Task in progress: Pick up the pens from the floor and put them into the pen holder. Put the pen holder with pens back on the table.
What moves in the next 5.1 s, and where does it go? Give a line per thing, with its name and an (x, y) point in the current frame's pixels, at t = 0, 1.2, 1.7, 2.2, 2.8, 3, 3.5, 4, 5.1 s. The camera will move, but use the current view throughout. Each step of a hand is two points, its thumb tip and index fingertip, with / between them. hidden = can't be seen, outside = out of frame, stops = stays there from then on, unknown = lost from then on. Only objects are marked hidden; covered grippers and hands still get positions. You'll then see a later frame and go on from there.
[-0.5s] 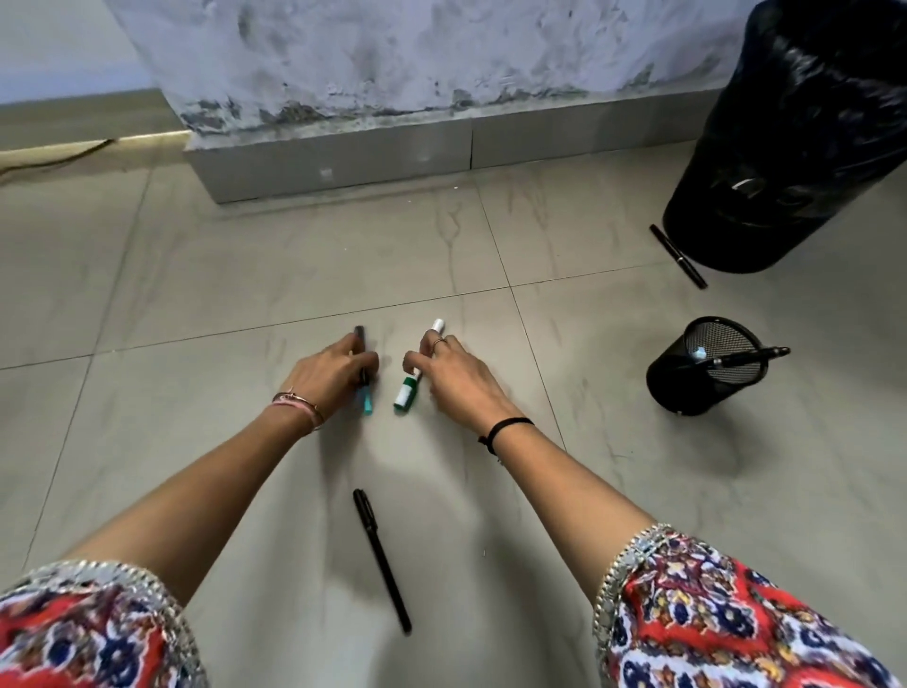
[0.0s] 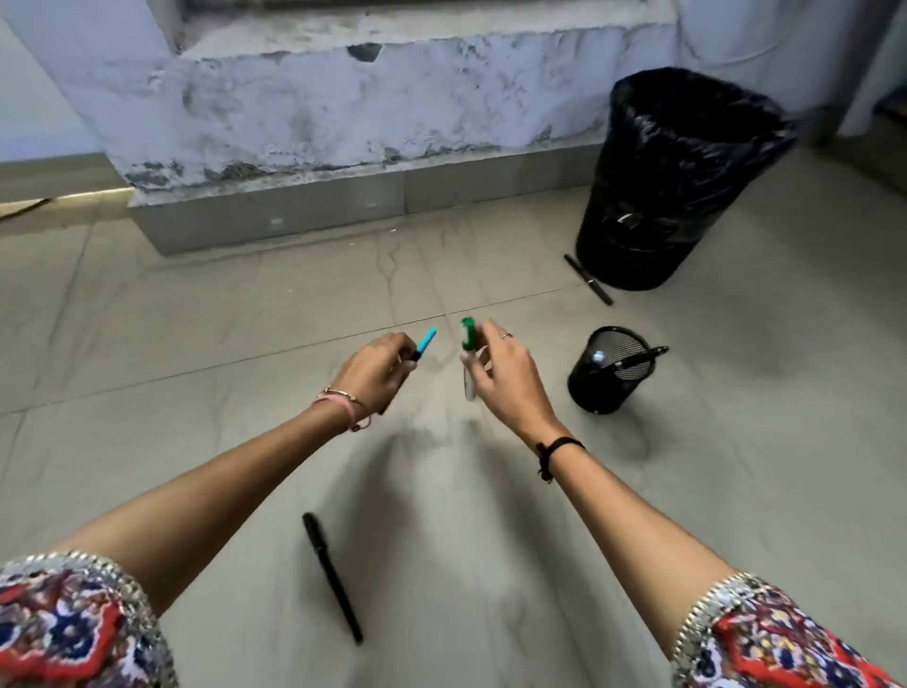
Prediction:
black pen with teal end: (414, 356) (611, 340) (450, 343) (429, 345) stops
white marker with green cap: (469, 357) (636, 354) (487, 346) (469, 343) stops
plain black pen: (333, 577) (333, 577) (333, 577) (336, 574) (565, 332) (564, 313) (561, 307) (439, 245) (432, 327)
black pen with silver band: (588, 279) (588, 279) (588, 279) (588, 279) (588, 279) (588, 279) (590, 300) (536, 288) (466, 319)
black mesh pen holder: (609, 370) (613, 368) (463, 361) (442, 363) (442, 363) (442, 363) (442, 363) (442, 363) (454, 351)
left hand: (411, 358)/(410, 353) (529, 360)/(542, 363) (381, 432)/(391, 439) (329, 559)/(321, 553) (568, 328)/(564, 333) (566, 308)/(564, 309) (561, 301)/(559, 301) (442, 236)/(431, 237) (398, 324)/(421, 319)
right hand: (465, 351)/(471, 344) (620, 390)/(626, 380) (480, 380)/(477, 368) (472, 391)/(485, 379) (610, 329)/(606, 328) (606, 309)/(605, 293) (612, 314)/(611, 309) (560, 235)/(557, 252) (476, 354)/(473, 347)

